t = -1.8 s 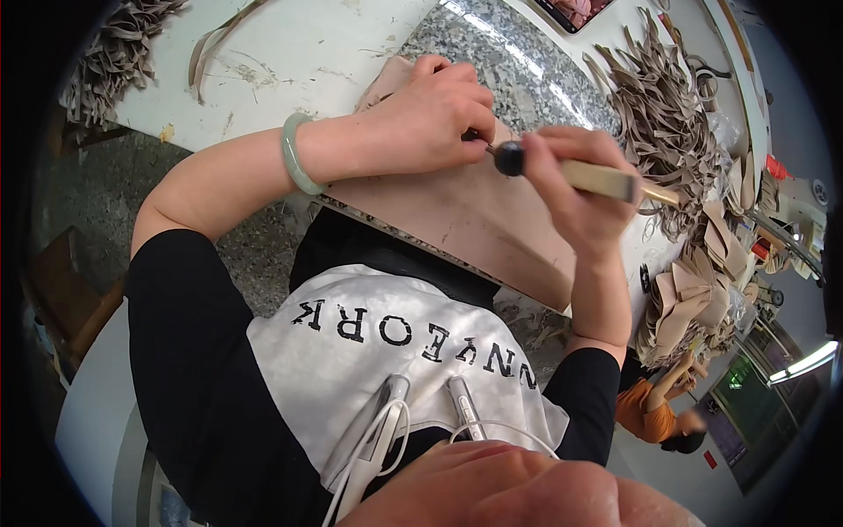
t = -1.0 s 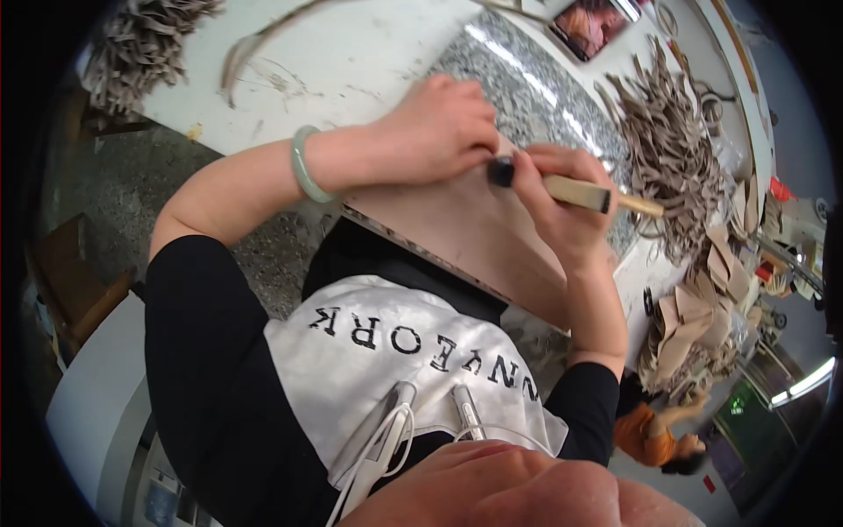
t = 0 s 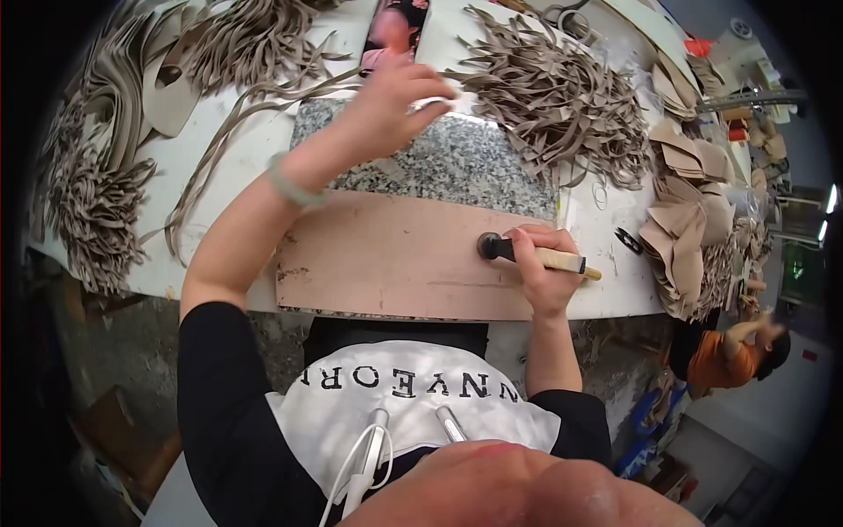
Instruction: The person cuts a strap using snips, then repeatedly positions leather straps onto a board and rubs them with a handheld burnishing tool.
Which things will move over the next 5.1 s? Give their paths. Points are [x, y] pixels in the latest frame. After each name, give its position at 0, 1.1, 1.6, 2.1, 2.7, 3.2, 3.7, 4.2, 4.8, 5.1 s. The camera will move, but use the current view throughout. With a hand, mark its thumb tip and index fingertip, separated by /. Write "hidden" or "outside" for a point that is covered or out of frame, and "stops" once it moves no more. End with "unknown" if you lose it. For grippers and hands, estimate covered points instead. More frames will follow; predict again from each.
hammer-shaped burnishing tool with wooden handle: [537, 256] [473, 184] [446, 181] [433, 177] [422, 180] [412, 187] [423, 173] [413, 157] [405, 183] [425, 179]
thin taupe leather strap: hidden [406, 199] [395, 204] [386, 206] [377, 206] [369, 204] [369, 210] stops
left hand: [442, 111]/[452, 96] [392, 199]/[397, 189] [385, 210]/[383, 202] [377, 210]/[376, 200] [367, 210]/[367, 201] [365, 212]/[364, 206] [360, 221]/[358, 212] [352, 225]/[351, 214] [353, 219]/[356, 208] [361, 219]/[362, 211]
right hand: [512, 235]/[520, 240] [420, 177]/[439, 179] [389, 179]/[412, 182] [385, 180]/[404, 181] [372, 184]/[393, 185] [361, 189]/[381, 189] [362, 183]/[380, 183] [352, 168]/[376, 168] [358, 188]/[376, 187] [379, 186]/[395, 183]

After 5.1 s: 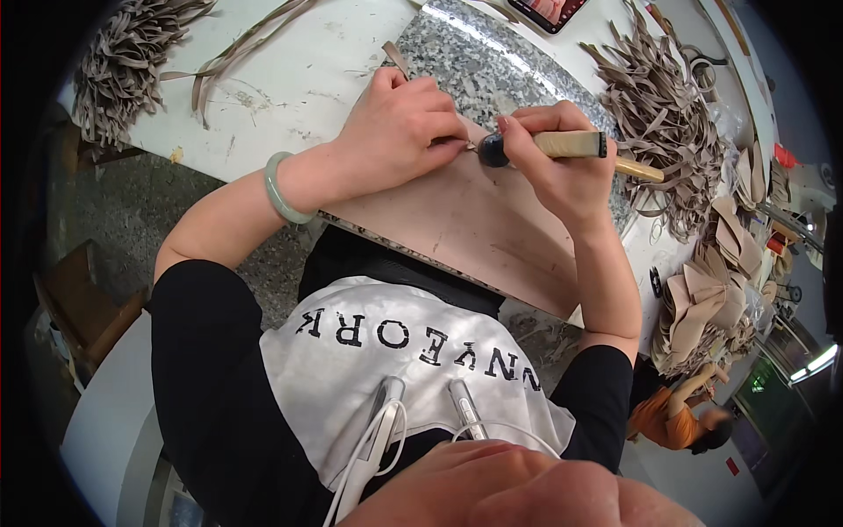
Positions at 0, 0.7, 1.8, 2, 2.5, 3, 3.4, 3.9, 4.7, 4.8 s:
hammer-shaped burnishing tool with wooden handle: [553, 146] [538, 153] [554, 130] [541, 124] [527, 131] [518, 134] [602, 209] [596, 265] stops
thin taupe leather strap: [472, 148] [468, 143] [471, 140] [468, 138] [461, 135] [447, 130] [397, 19] [373, 10] stops
thin taupe leather strap: hidden hidden hidden hidden hidden hidden hidden hidden [678, 188] [642, 203]
left hand: [449, 147]/[455, 139] [455, 141]/[454, 133] [445, 133]/[449, 127] [443, 133]/[448, 126] [432, 130]/[438, 122] [424, 127]/[434, 117] [260, 30]/[268, 19] [534, 75]/[549, 54] [681, 176]/[689, 174] [628, 187]/[644, 186]
right hand: [500, 125]/[519, 133] [485, 132]/[505, 141] [489, 107]/[516, 113] [484, 107]/[508, 116] [469, 118]/[493, 121] [457, 117]/[479, 120] [584, 184]/[591, 188] [583, 235]/[588, 244] [570, 233]/[580, 242] [574, 237]/[581, 244]

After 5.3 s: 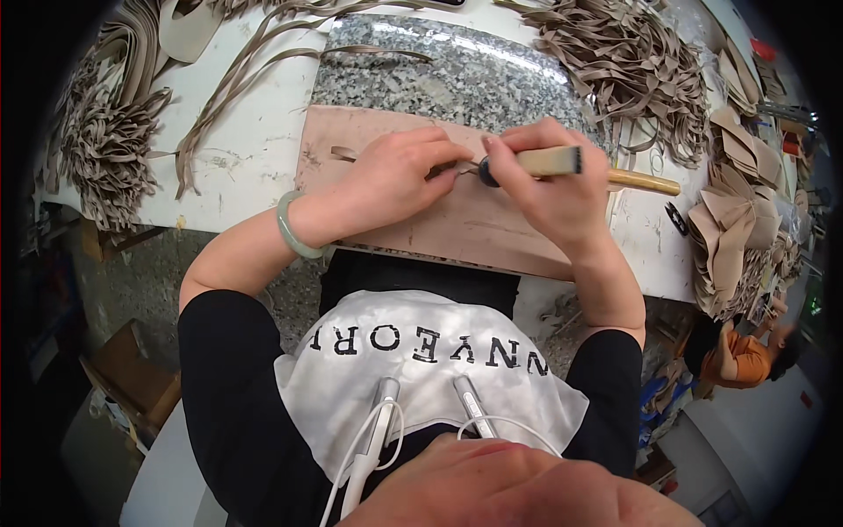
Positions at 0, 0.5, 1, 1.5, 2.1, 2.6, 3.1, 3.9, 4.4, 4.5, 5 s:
hammer-shaped burnishing tool with wooden handle: [540, 163] [542, 170] [529, 166] [526, 166] [510, 161] [510, 158] [506, 154] [479, 154] [479, 152] [491, 144] [490, 141]
thin taupe leather strap: [469, 167] [467, 169] [456, 167] [451, 167] [438, 164] [439, 161] [435, 158] [428, 149] [416, 158] [421, 161] [408, 157]
left hand: [451, 173]/[464, 158] [454, 174]/[457, 163] [448, 171]/[449, 161] [441, 173]/[440, 161] [439, 169]/[436, 163] [438, 168]/[437, 162] [438, 163]/[432, 162] [434, 168]/[425, 166] [423, 167]/[416, 165] [415, 164]/[406, 162] [407, 157]/[402, 153]
right hand: [488, 144]/[510, 155] [481, 147]/[502, 155] [479, 151]/[496, 157] [467, 149]/[486, 155] [458, 147]/[475, 151] [459, 149]/[474, 148] [452, 143]/[470, 144] [433, 143]/[448, 148] [432, 139]/[446, 144] [443, 136]/[458, 139] [440, 138]/[455, 136]

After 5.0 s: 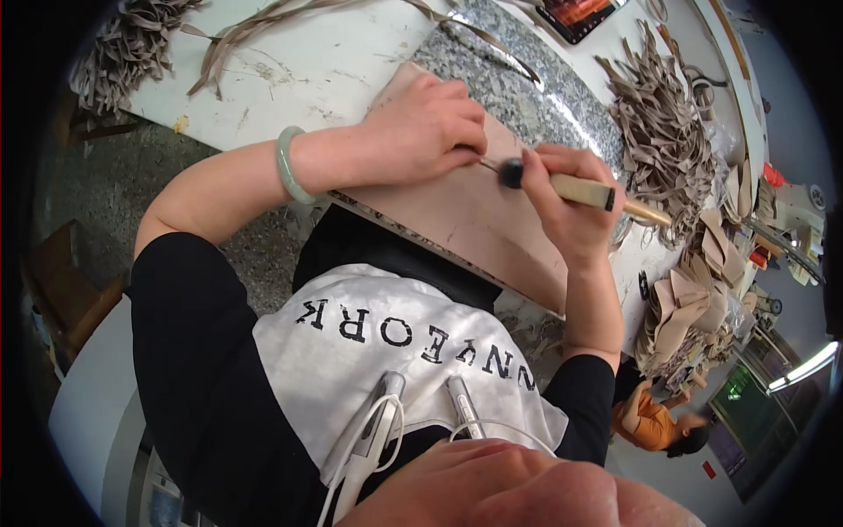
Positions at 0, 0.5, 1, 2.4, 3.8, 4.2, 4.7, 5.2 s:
hammer-shaped burnishing tool with wooden handle: [565, 186] [604, 241] [594, 262] [584, 197] [549, 177] [555, 174] [546, 170] [547, 169]
thin taupe leather strap: [489, 165] [432, 21] [462, 49] stops
thin taupe leather strap: hidden hidden hidden [498, 164] [475, 163] [480, 162] [469, 158] [472, 161]
left hand: [470, 158]/[467, 152] [265, 29]/[260, 26] [591, 105]/[602, 93] [481, 158]/[489, 146] [461, 166]/[465, 153] [450, 162]/[456, 155] stops
right hand: [521, 161]/[539, 167] [598, 219]/[601, 226] [583, 236]/[587, 242] [547, 157]/[562, 173] [504, 151]/[523, 162] [509, 147]/[527, 158] [498, 149]/[517, 157] [496, 150]/[516, 156]

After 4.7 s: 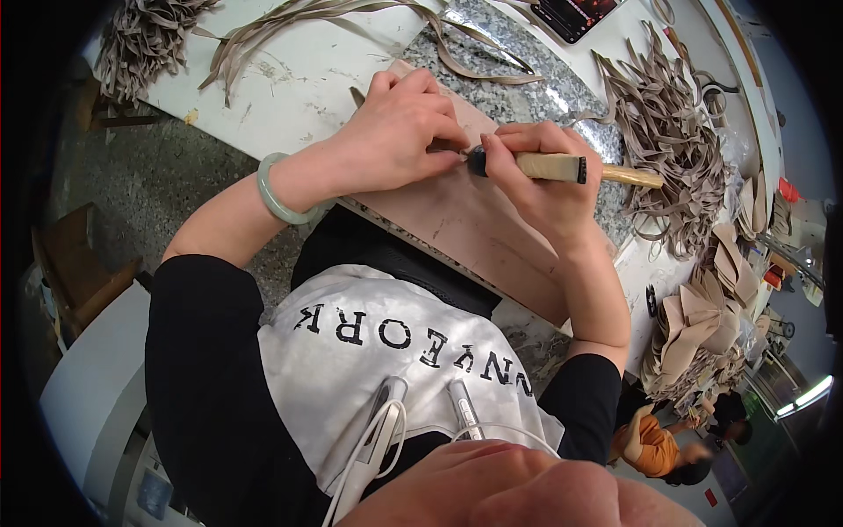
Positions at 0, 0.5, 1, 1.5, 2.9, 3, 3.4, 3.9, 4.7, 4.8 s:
hammer-shaped burnishing tool with wooden handle: [537, 165] [538, 164] [544, 164] [533, 160] [506, 156] [514, 149] [494, 157] [494, 166] [518, 170] [534, 176]
thin taupe leather strap: [464, 155] [466, 158] [468, 160] [464, 161] [449, 159] [459, 158] [446, 160] [446, 163] [455, 160] [466, 163]
left hand: [450, 159]/[452, 150] [448, 163]/[451, 153] [443, 160]/[445, 155] [440, 161]/[439, 155] [435, 162]/[432, 156] [436, 161]/[433, 155] [429, 166]/[427, 160] [429, 168]/[428, 158] [441, 159]/[437, 152] [441, 159]/[437, 152]
right hand: [487, 142]/[505, 150] [485, 143]/[505, 149] [490, 138]/[509, 146] [480, 139]/[500, 145] [451, 135]/[471, 142] [465, 128]/[486, 132] [449, 133]/[466, 137] [445, 144]/[462, 148] [473, 154]/[491, 157] [483, 155]/[498, 158]

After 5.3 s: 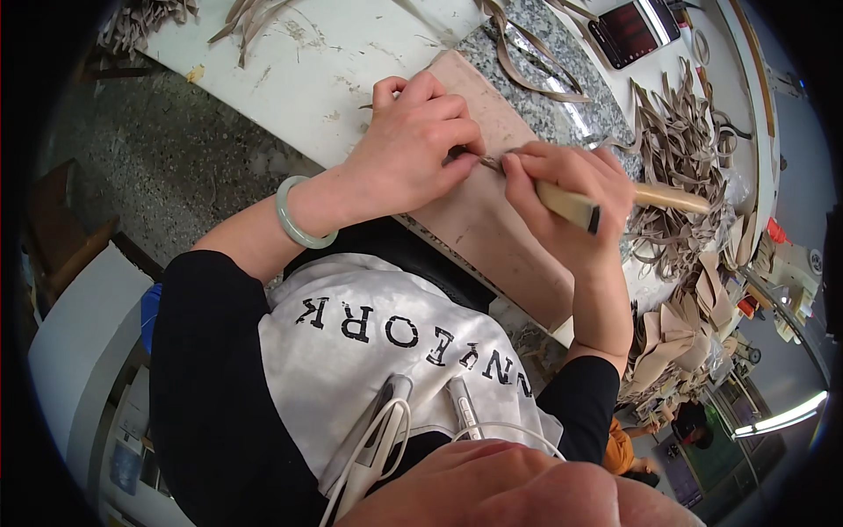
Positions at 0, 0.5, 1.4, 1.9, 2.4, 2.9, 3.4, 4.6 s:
hammer-shaped burnishing tool with wooden handle: [560, 198] [553, 187] [561, 187] [607, 237] [592, 285] [584, 290] [606, 289] [583, 237]
thin taupe leather strap: [490, 162] [480, 158] [473, 150] [404, 9] outside hidden hidden hidden
thin taupe leather strap: hidden hidden hidden hidden hidden hidden [613, 188] [504, 195]
left hand: [464, 158]/[468, 153] [459, 154]/[461, 148] [440, 148]/[452, 138] [362, 5]/outside outside [683, 153]/[693, 150] [580, 169]/[589, 165] [490, 196]/[495, 187]
right hand: [509, 163]/[525, 167] [504, 151]/[523, 164] [504, 145]/[524, 155] [584, 206]/[593, 216] [582, 258]/[587, 263] [572, 256]/[578, 268] [597, 255]/[598, 263] [538, 195]/[553, 211]

